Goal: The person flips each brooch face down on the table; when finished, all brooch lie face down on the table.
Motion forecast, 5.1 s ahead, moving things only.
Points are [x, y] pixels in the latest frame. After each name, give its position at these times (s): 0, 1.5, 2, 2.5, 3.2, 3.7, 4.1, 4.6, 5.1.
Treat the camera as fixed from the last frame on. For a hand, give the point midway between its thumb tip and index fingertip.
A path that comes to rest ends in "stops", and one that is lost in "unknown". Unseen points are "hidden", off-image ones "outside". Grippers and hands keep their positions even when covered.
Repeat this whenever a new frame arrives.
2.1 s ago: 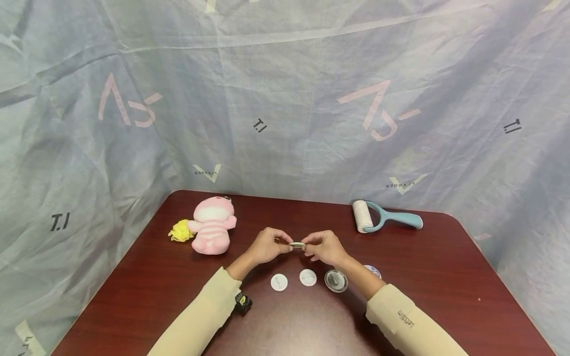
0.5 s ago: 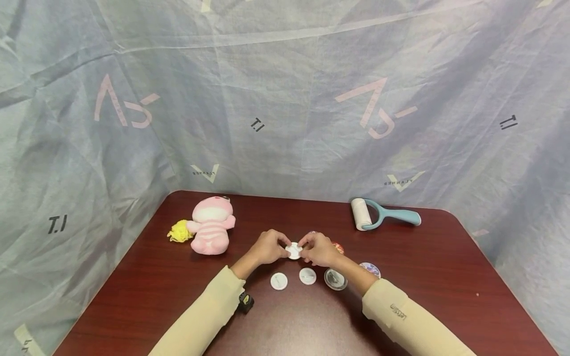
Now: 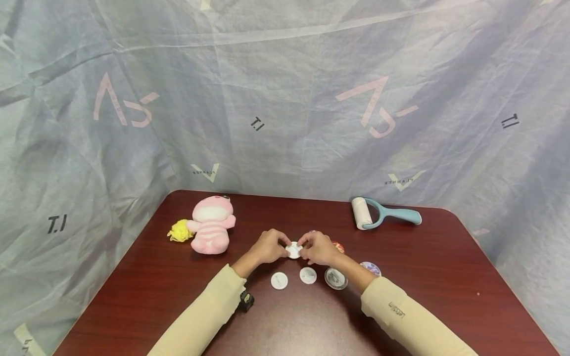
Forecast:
left hand: [294, 250] [298, 246] [313, 246] [327, 245] stops
right hand: [302, 251] [314, 255] [337, 253] [346, 248] stops

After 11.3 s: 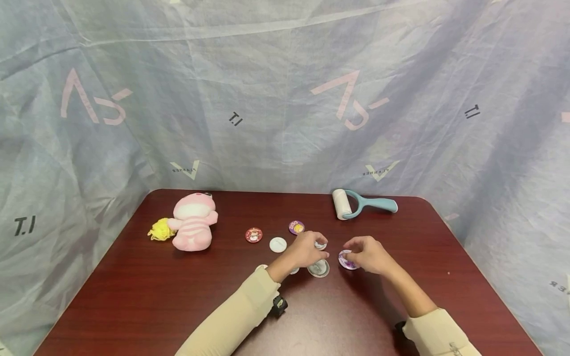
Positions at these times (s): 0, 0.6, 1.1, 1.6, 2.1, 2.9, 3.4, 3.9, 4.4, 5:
left hand: [331, 249] [340, 258] [344, 261] [344, 258] [344, 258] [345, 257] [347, 257] [348, 252] stops
right hand: [347, 252] [361, 257] [360, 259] [360, 259] [358, 257] [359, 257] [358, 257] [358, 253] stops

